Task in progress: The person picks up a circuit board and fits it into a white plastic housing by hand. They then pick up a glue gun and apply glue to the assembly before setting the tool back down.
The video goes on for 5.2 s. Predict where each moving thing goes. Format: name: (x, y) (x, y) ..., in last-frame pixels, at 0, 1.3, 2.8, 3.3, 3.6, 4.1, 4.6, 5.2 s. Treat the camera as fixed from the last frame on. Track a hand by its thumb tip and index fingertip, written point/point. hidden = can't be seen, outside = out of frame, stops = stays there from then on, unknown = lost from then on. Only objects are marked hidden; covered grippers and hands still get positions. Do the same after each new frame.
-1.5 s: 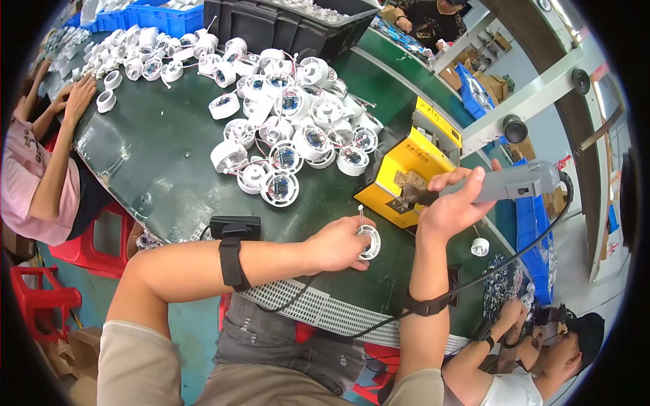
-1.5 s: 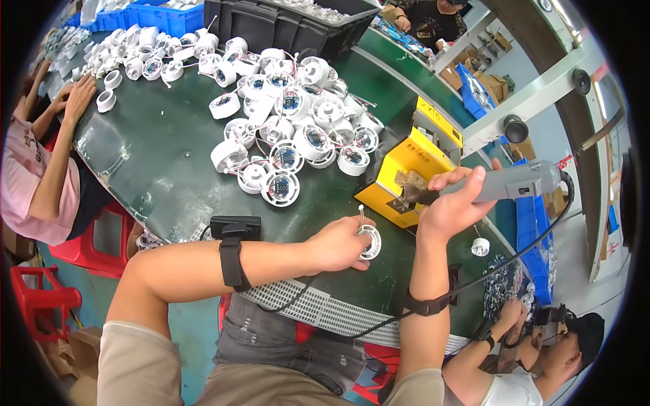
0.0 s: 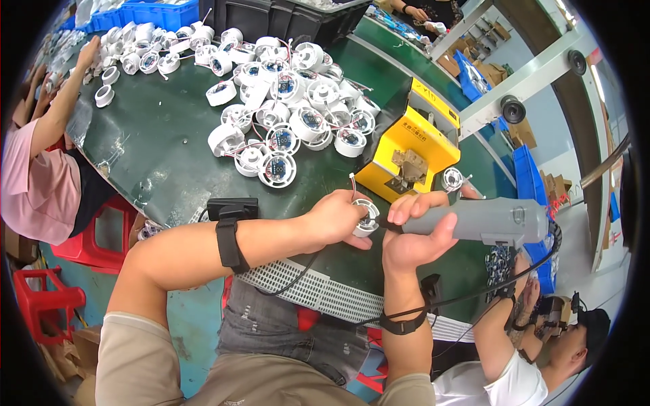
grey electric screwdriver: (475, 220) (501, 157) (466, 196) (467, 207) (454, 163) stops
white housing with wired circuit board: (364, 217) (364, 221) (364, 220) (311, 162) (301, 155) (279, 142) (255, 127) (255, 127)
white housing with wired circuit board: hidden hidden hidden hidden (452, 182) (440, 228) (380, 246) (372, 250)
left hand: (367, 208)/(370, 209) (367, 215)/(370, 210) (367, 213)/(370, 212) (316, 163)/(321, 138) (285, 91)/(265, 45) (369, 230)/(371, 234) (382, 246)/(394, 233) (377, 224)/(382, 233)
right hand: (457, 216)/(463, 181) (486, 147)/(481, 130) (443, 193)/(435, 170) (480, 188)/(470, 170) (441, 178)/(456, 174) (413, 239)/(434, 209) (393, 257)/(386, 246) (373, 262)/(380, 265)

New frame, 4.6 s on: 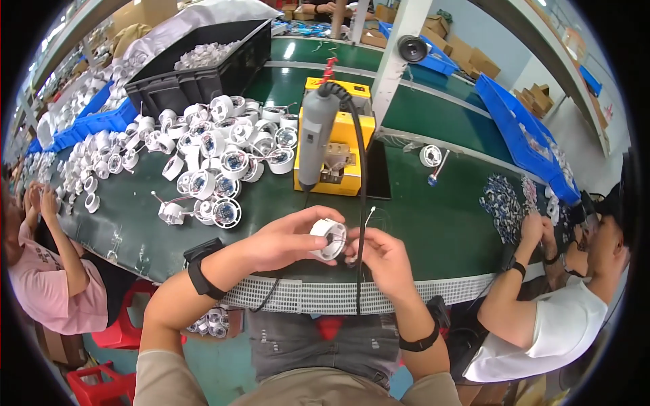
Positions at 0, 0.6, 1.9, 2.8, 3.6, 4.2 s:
grey electric screwdriver: (315, 137) (315, 137) (315, 137) (378, 99) (355, 151) (325, 172)
white housing with wired circuit board: (328, 239) (327, 245) (325, 230) (322, 228) stops
left hand: (326, 238)/(342, 221) (326, 220)/(342, 225) (316, 216)/(343, 198) (326, 221)/(331, 215) (321, 216)/(329, 213) (321, 215)/(329, 214)
right hand: (359, 242)/(350, 236) (340, 255)/(347, 255) (336, 230)/(345, 219) (383, 105)/(391, 86) (382, 149)/(375, 126) (350, 180)/(351, 153)

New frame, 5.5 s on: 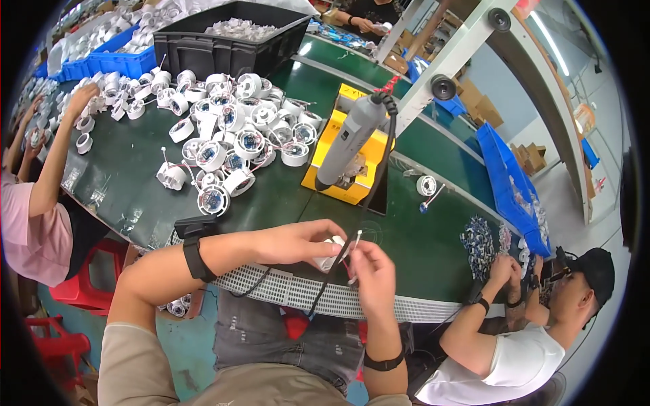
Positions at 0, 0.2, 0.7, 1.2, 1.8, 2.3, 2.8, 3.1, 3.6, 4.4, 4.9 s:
grey electric screwdriver: (348, 140) (348, 140) (348, 140) (348, 140) (348, 140) (348, 140) (417, 133) (412, 127) (411, 152) (398, 192) (403, 150)
white housing with wired circuit board: (330, 254) (331, 250) (325, 249) (330, 241) (338, 237) (335, 245) (327, 233) (327, 233) (324, 231) (323, 229) hidden
left hand: (339, 247)/(345, 244) (338, 244)/(344, 237) (333, 223)/(344, 237) (334, 222)/(349, 225) (335, 227)/(350, 210) (339, 248)/(348, 227) (328, 228)/(337, 220) (325, 227)/(333, 220) (324, 225)/(332, 217) (325, 222)/(332, 218) (256, 130)/(236, 98)
right hand: (348, 255)/(350, 243) (354, 250)/(349, 250) (334, 253)/(337, 259) (360, 255)/(363, 247) (342, 246)/(349, 239) (348, 232)/(355, 223) (395, 132)/(420, 118) (394, 123)/(409, 116) (389, 147)/(403, 134) (359, 193)/(373, 173) (428, 203)/(438, 195)

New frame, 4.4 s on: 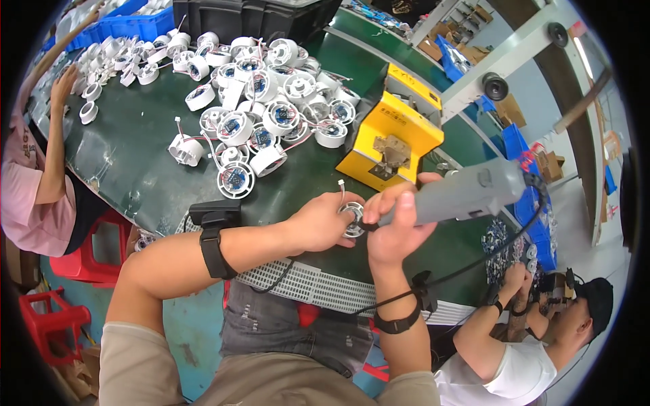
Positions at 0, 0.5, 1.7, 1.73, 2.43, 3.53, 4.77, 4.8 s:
grey electric screwdriver: (452, 198) (461, 152) (461, 152) (461, 152) (461, 152) (461, 152) (483, 142) (481, 141)
white housing with wired circuit board: (351, 219) hidden (267, 174) stops
white housing with wired circuit board: (463, 209) (465, 210) (360, 238) (361, 236) (353, 231) (372, 231) (356, 222) (355, 221)
left hand: (356, 213)/(362, 207) (293, 104)/(272, 64) (366, 258)/(383, 231) (367, 255)/(382, 231) (364, 202)/(371, 221) (374, 219)/(394, 209) (361, 221)/(368, 211) (360, 220)/(367, 210)
right hand: (407, 190)/(421, 169) (460, 204)/(469, 196) (385, 249)/(379, 241) (385, 250)/(379, 243) (364, 248)/(371, 249) (372, 238)/(377, 226) (451, 130)/(471, 118) (451, 127)/(470, 117)

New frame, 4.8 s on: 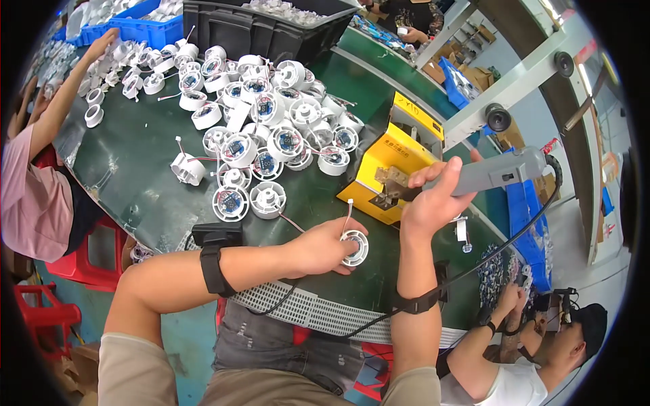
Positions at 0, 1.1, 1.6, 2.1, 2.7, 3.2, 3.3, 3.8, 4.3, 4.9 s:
grey electric screwdriver: (482, 176) (460, 233) (453, 235) (450, 228) (443, 230) (382, 138) stops
white housing with wired circuit board: (460, 230) hidden hidden hidden hidden (459, 228) (458, 234) (371, 273) (360, 270) (361, 269)
left hand: (358, 247)/(365, 236) (354, 236)/(355, 232) (355, 236)/(356, 232) (355, 236)/(357, 229) (358, 230)/(360, 228) (317, 162)/(312, 142) (338, 218)/(334, 209) (365, 288)/(388, 261) (368, 247)/(376, 253) (367, 248)/(379, 248)
right hand: (453, 161)/(472, 149) (425, 222)/(437, 196) (426, 223)/(434, 199) (432, 218)/(434, 196) (388, 223)/(409, 201) (456, 232)/(468, 230) (449, 241)/(458, 240) (394, 287)/(401, 267) (379, 277)/(373, 281) (372, 274)/(371, 277)

